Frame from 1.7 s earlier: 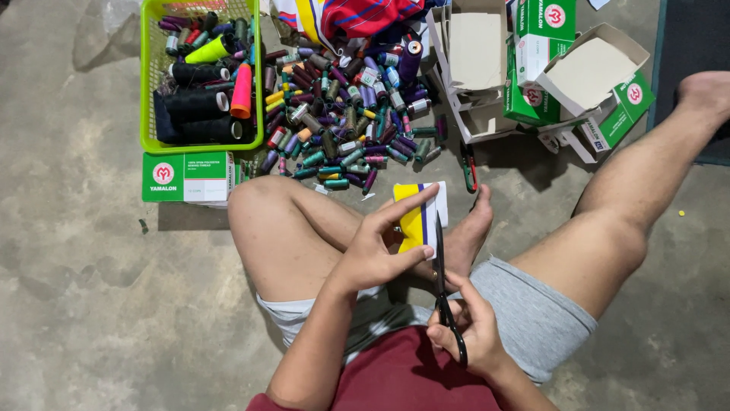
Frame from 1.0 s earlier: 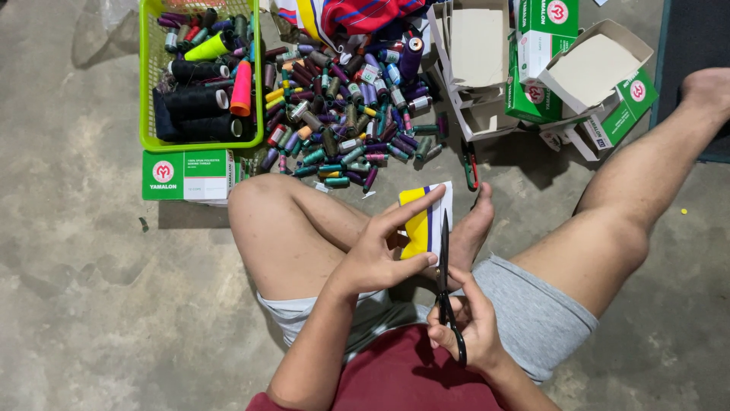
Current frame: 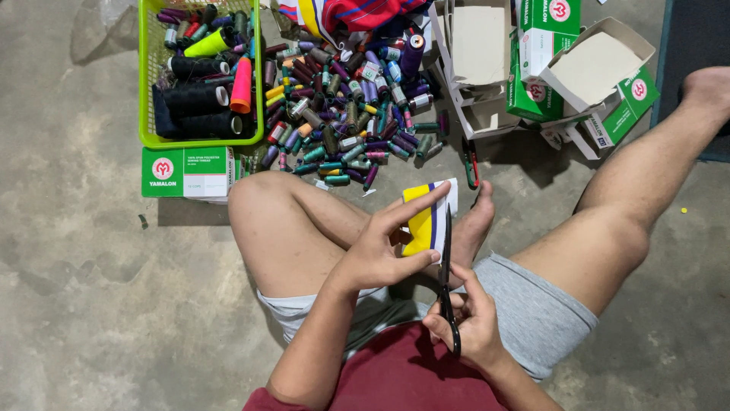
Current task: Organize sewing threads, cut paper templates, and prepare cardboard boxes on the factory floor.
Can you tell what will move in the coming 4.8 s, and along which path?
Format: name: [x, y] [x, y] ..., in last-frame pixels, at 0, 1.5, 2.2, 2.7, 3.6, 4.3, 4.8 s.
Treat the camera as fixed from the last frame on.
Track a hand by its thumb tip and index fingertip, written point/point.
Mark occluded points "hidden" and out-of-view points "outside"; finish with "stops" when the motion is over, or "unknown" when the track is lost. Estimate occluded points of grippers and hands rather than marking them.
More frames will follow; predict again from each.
yellow fabric strip with blue stripe and white edge: [428, 221] [420, 218] [427, 223] [427, 224] [416, 212] stops
left hand: [439, 253]/[445, 188] [432, 237]/[428, 179] [441, 245]/[439, 182] [441, 246]/[441, 183] [426, 220]/[433, 192] [434, 235]/[435, 187] [434, 234]/[434, 188]

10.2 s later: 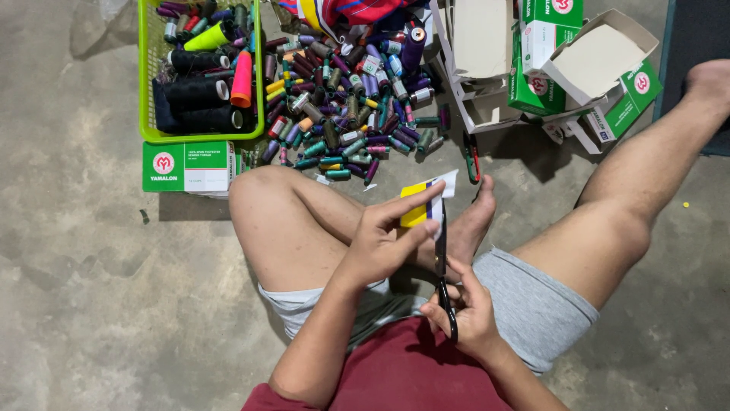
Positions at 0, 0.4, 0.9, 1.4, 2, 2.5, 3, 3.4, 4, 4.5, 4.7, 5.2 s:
black scissors: [441, 275] [443, 279] [446, 280] [446, 280] [446, 279] [445, 277] [443, 279] [444, 279] [445, 280] [442, 274] [442, 275] [450, 254]
yellow fabric strip with blue stripe and white edge: [424, 208] [424, 213] [429, 218] [432, 222] [432, 223] [423, 204] [427, 212] [427, 217] [428, 219] [426, 214] [424, 206] [437, 180]
left hand: [435, 224]/[440, 186] [441, 230]/[441, 182] [449, 241]/[442, 182] [450, 245]/[446, 184] [449, 245]/[445, 186] [438, 215]/[445, 189] [440, 236]/[438, 182] [439, 237]/[436, 184] [440, 240]/[439, 184] [436, 234]/[439, 184] [437, 217]/[445, 194] [453, 201]/[449, 154]
right hand: [421, 309]/[441, 257] [427, 315]/[441, 259] [432, 321]/[443, 259] [434, 319]/[443, 260] [429, 313]/[443, 257] [428, 312]/[443, 256] [429, 316]/[441, 258] [432, 318]/[444, 259] [428, 315]/[441, 261] [423, 309]/[441, 256] [426, 311]/[445, 258] [436, 290]/[448, 236]

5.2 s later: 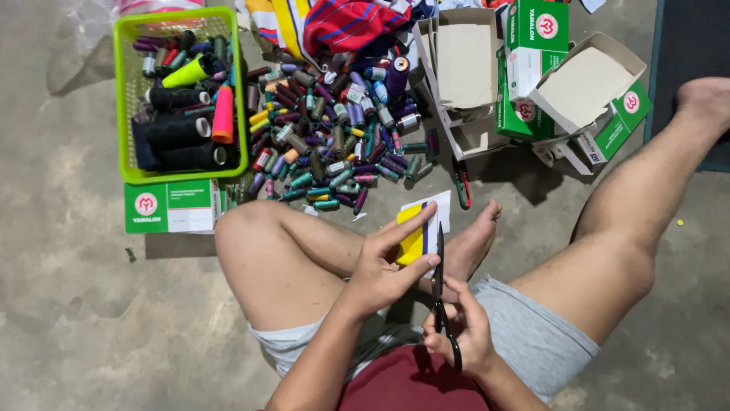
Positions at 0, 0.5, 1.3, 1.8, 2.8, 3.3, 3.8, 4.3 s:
black scissors: [439, 299] [429, 284] [431, 286] [429, 292] stops
yellow fabric strip with blue stripe and white edge: [421, 234] [410, 217] [410, 227] [407, 232] [407, 241] [407, 242] stops
left hand: [438, 258]/[432, 206] [426, 241]/[419, 189] [431, 255]/[422, 197] [422, 243]/[419, 199] [423, 258]/[418, 204] [422, 250]/[419, 200] [426, 256]/[420, 199] [427, 259]/[422, 201]
right hand: [426, 341]/[437, 277] [412, 319]/[425, 263] [413, 321]/[433, 266] [415, 331]/[427, 271] [410, 330]/[428, 273] [416, 337]/[430, 276] stops

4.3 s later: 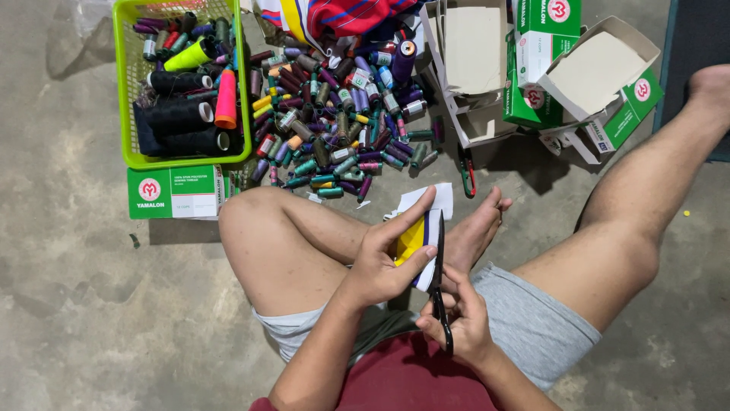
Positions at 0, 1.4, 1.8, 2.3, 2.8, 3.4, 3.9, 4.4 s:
left hand: [435, 248]/[431, 189] [427, 237]/[430, 198] [431, 245]/[433, 198] [437, 252]/[436, 201] [426, 244]/[431, 197] [429, 236]/[430, 198] [430, 233]/[419, 191] [424, 232]/[428, 210]

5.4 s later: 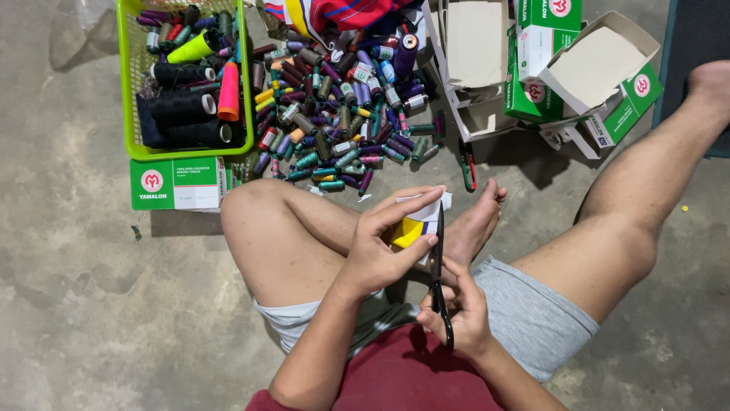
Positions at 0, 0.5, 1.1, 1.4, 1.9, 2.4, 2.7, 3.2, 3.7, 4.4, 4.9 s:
black scissors: [436, 280] [436, 278] [435, 275] [435, 275] [434, 279] [435, 282] [443, 252] [455, 233] [450, 229] [439, 223] [439, 223]
yellow fabric strip with blue stripe and white edge: [415, 227] [416, 227] [417, 228] [416, 227] [414, 228] [412, 224] [407, 217] [419, 207] [457, 202] [456, 258] [430, 242]
left hand: [436, 233]/[440, 192] [438, 234]/[442, 193] [439, 231]/[444, 194] [438, 230]/[440, 190] [434, 224]/[426, 179] [430, 216]/[415, 198] [426, 213]/[413, 189] [428, 186]/[428, 153] [454, 149]/[467, 120] [379, 156]/[379, 147] [425, 232]/[437, 234]
right hand: [417, 316]/[434, 258] [413, 311]/[434, 255] [412, 306]/[435, 254] [411, 308]/[435, 255] [414, 315]/[435, 260] [415, 316]/[435, 258] [423, 277]/[448, 236] [459, 277]/[459, 236] [452, 253]/[448, 242] [459, 285]/[452, 255] [442, 183]/[494, 182]

